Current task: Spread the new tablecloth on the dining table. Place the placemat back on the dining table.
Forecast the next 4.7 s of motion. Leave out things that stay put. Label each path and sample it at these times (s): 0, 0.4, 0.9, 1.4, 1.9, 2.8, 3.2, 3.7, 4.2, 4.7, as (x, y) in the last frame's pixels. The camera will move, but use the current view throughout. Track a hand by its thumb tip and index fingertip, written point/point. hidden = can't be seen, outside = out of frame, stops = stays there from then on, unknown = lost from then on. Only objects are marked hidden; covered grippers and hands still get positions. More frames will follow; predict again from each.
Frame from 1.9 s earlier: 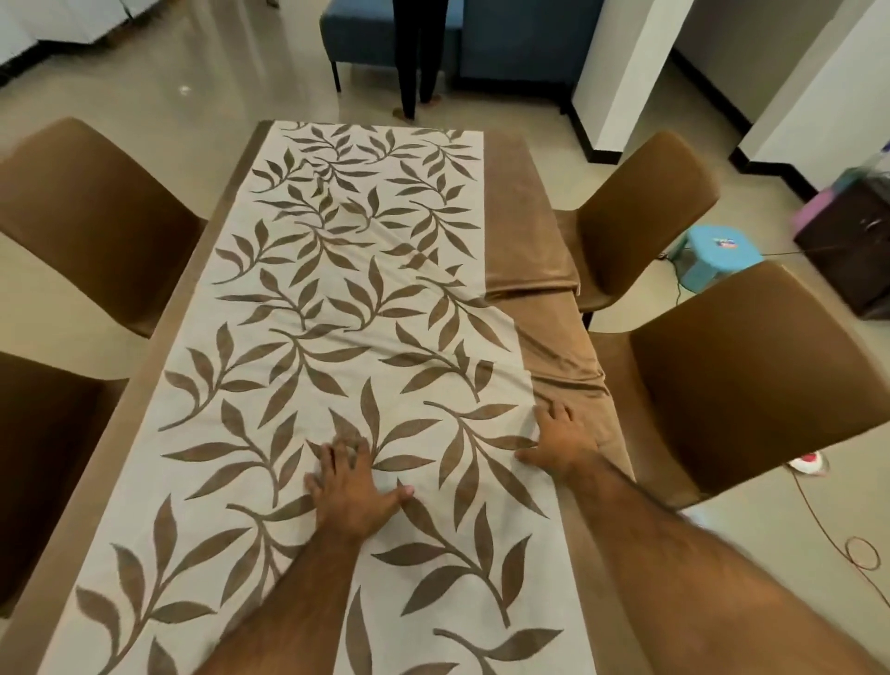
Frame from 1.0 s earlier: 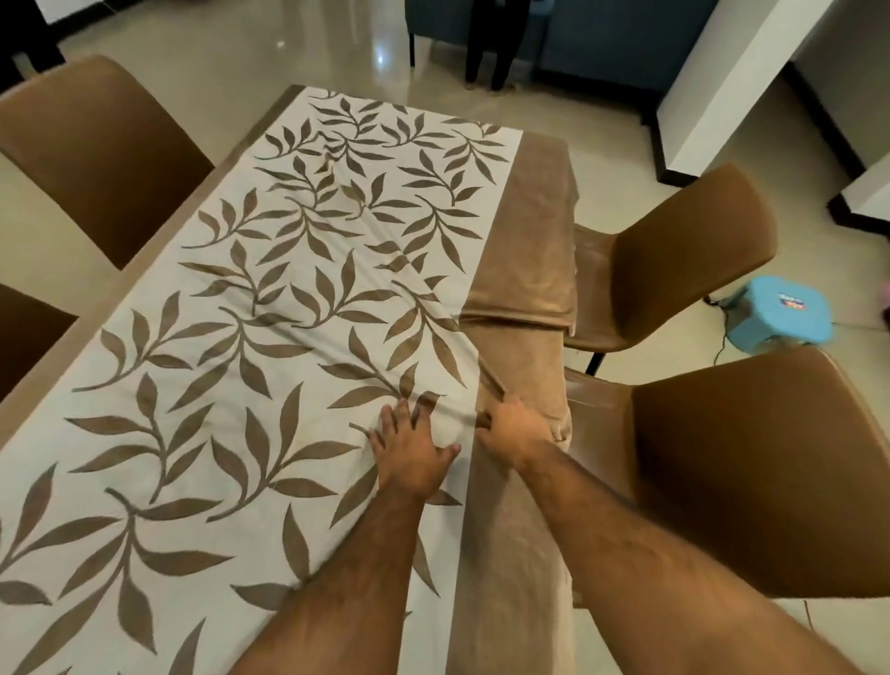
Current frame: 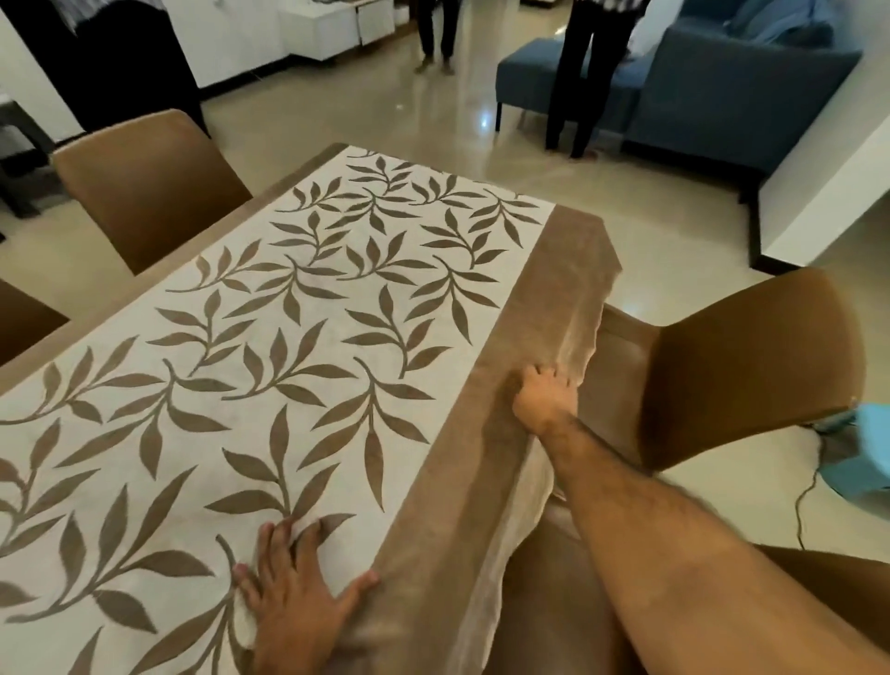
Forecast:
brown and white leaf-patterned tablecloth: (257, 390) (268, 374) (289, 355) (274, 356) (247, 404) (266, 425) (210, 407) stops
left hand: (380, 565)/(318, 519) (370, 550)/(329, 526) unknown
right hand: (526, 391)/(526, 372) (474, 413)/(490, 375) (473, 389)/(494, 358) (476, 396)/(490, 354) (437, 431)/(454, 390) (286, 630)/(298, 551) outside unknown

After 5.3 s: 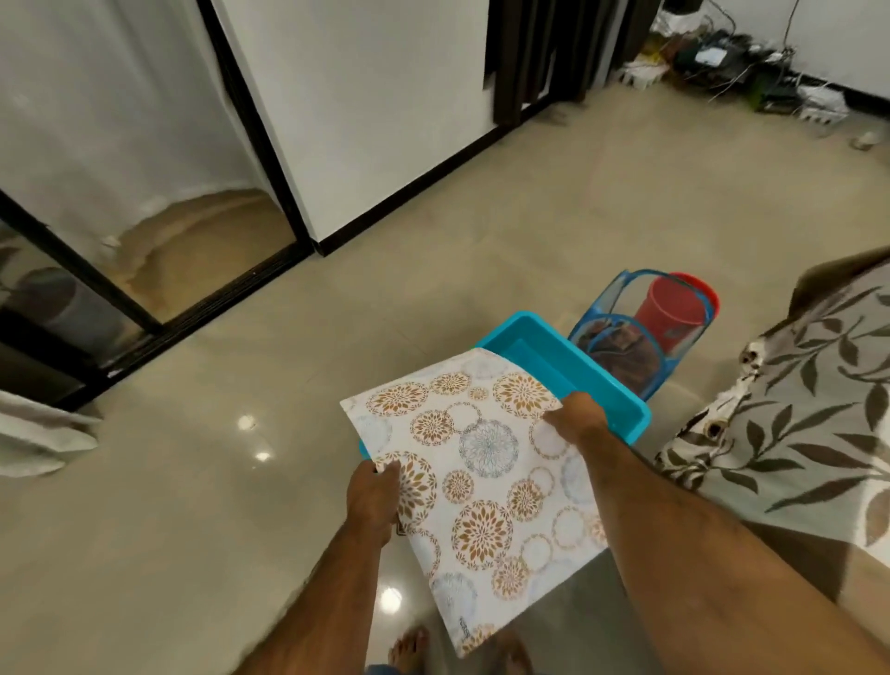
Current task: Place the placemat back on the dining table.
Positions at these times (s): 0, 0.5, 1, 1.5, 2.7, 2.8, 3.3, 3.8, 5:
white floral placemat: (480, 476) (551, 430) outside outside outside outside outside outside outside
left hand: (395, 463)/(397, 464) (445, 339)/(452, 339) outside outside outside outside outside outside outside
right hand: (544, 414)/(561, 411) (688, 390)/(686, 397) outside outside outside outside outside outside outside

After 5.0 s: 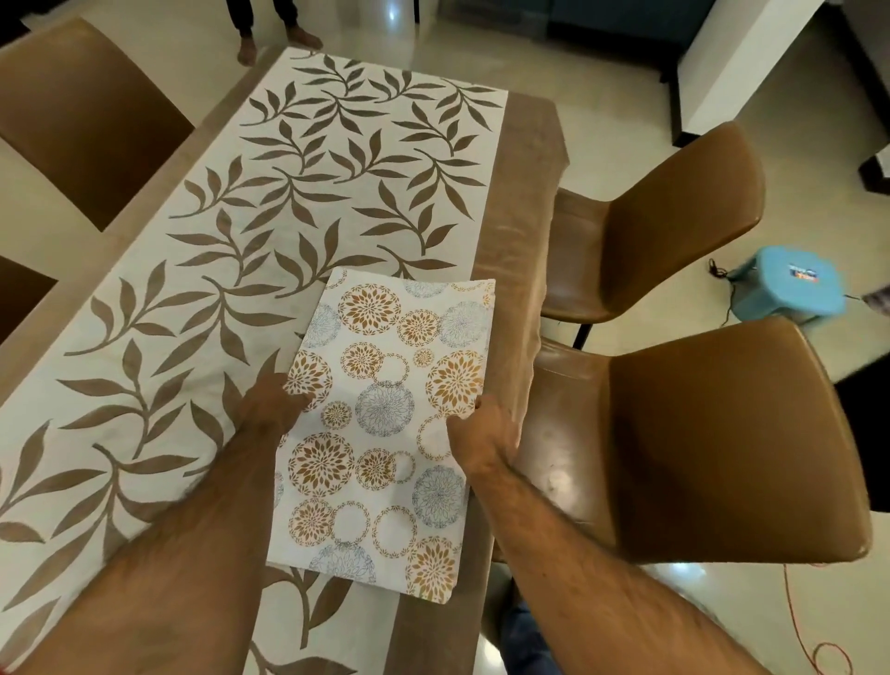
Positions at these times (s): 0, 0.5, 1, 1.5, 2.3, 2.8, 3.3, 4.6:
white floral placemat: (380, 431) (380, 425) (405, 402) (554, 371) outside outside outside outside
left hand: (310, 397)/(295, 389) (316, 391)/(285, 373) (304, 367)/(303, 366) (449, 324)/(434, 317) (866, 218)/(856, 202) outside outside (668, 22)/(670, 6)
right hand: (458, 418)/(471, 409) (464, 412)/(458, 381) (499, 400)/(494, 367) (666, 363)/(668, 331) outside outside outside outside

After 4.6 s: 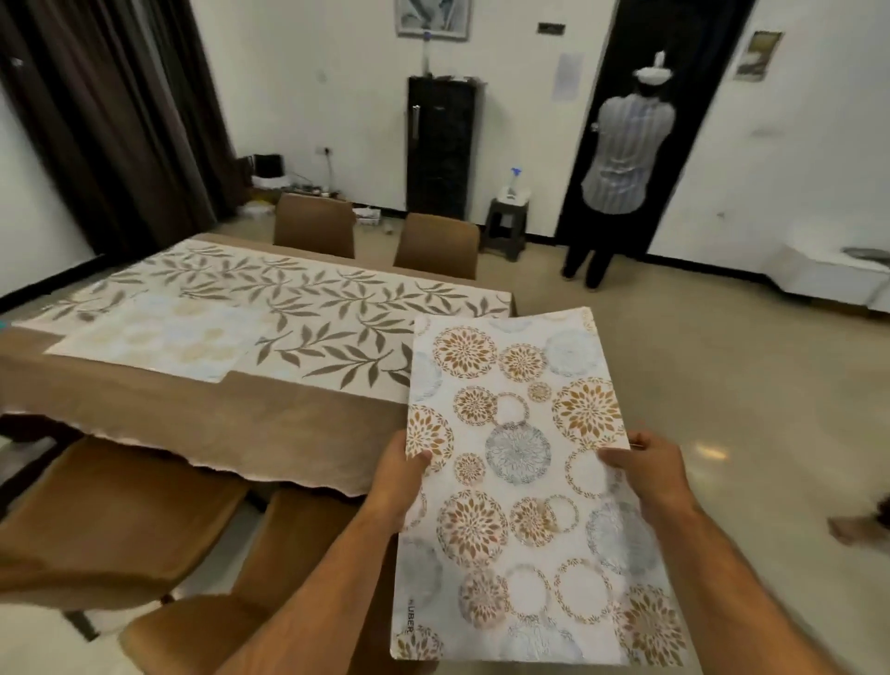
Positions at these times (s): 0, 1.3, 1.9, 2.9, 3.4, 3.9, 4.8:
white floral placemat: (519, 480) (453, 368) (406, 369) (403, 349) (427, 332) (461, 289) (438, 296)
white floral placemat: hidden hidden hidden (344, 429) (368, 425) stops
left hand: (430, 450)/(433, 434) (397, 404)/(405, 395) (370, 402)/(383, 399) (369, 399)/(371, 407) (391, 373)/(398, 371) (432, 315)/(432, 320) (415, 321)/(416, 329)
right hand: (597, 460)/(605, 448) (460, 327)/(455, 321) (408, 340)/(404, 339) (406, 309)/(392, 307) (436, 297)/(423, 289) (466, 257)/(461, 252) (437, 271)/(434, 269)

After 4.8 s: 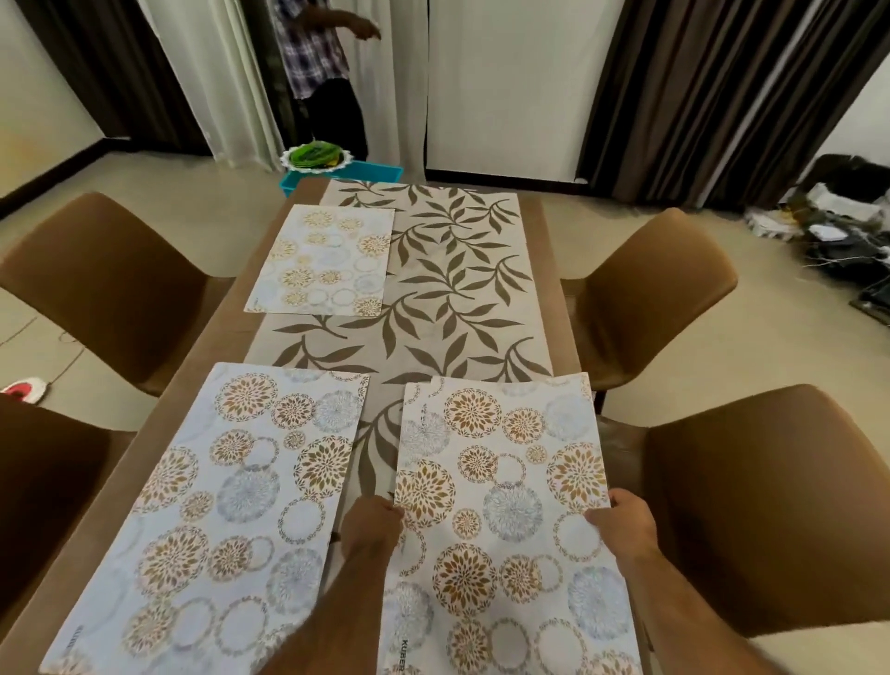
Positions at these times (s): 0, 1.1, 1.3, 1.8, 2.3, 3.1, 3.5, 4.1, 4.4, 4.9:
white floral placemat: (503, 540) (557, 471) (531, 455) (449, 461) (461, 480) (770, 507) (887, 454) outside (859, 299) (759, 230)
left hand: (400, 507)/(394, 516) (385, 500)/(377, 488) (337, 531)/(331, 514) (300, 578)/(252, 543) (293, 555)/(252, 530) (604, 455)/(602, 458) (733, 400)/(706, 388) (818, 342)/(800, 337) (750, 315)/(736, 314) (683, 243)/(674, 259)
right hand: (587, 517)/(589, 508) (630, 435)/(624, 417) (604, 411)/(594, 397) (534, 416)/(529, 406) (552, 438)/(544, 422) (822, 472)/(810, 447) outside outside (872, 285)/(853, 276) (761, 204)/(734, 201)

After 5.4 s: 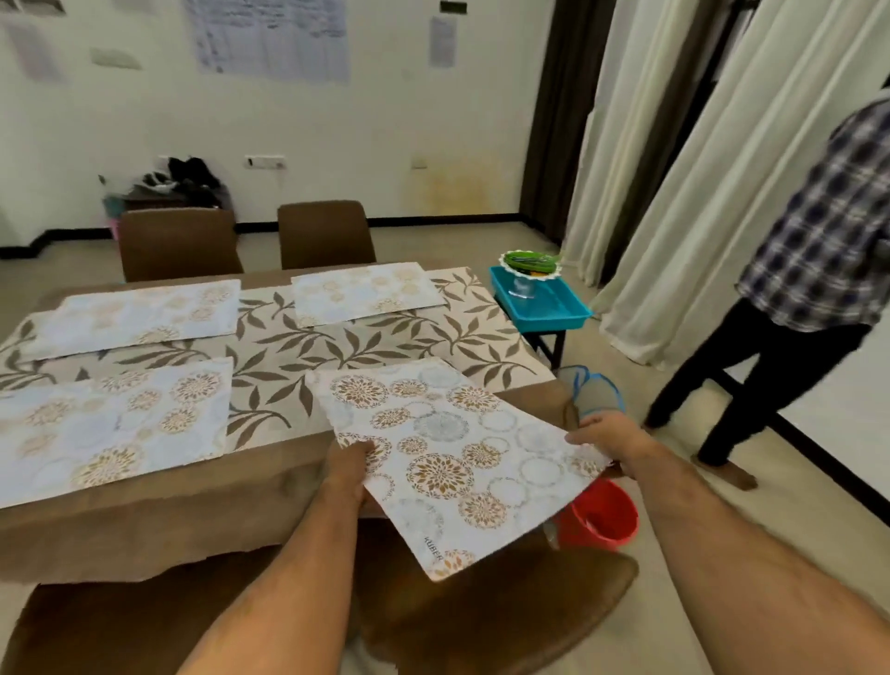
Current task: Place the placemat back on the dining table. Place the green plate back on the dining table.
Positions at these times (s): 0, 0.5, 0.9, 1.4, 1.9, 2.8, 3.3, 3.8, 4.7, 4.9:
white floral placemat: (452, 450) (421, 403) (415, 387) (410, 388) (409, 385) stops
left hand: (376, 449)/(373, 433) (377, 406)/(364, 396) (402, 399)/(384, 403) (409, 426)/(411, 430) (414, 424)/(419, 430) (423, 413)/(420, 420) (469, 386)/(458, 390) (564, 363)/(548, 371) (638, 303)/(627, 307) (632, 283)/(622, 288)
right hand: (568, 443)/(580, 445) (516, 374)/(529, 360) (494, 384)/(492, 379) (486, 353)/(479, 348) (486, 361)/(486, 355) (473, 389)/(472, 364) (500, 379)/(498, 366) (590, 366)/(587, 356) (681, 297)/(675, 294) (668, 276)/(663, 275)

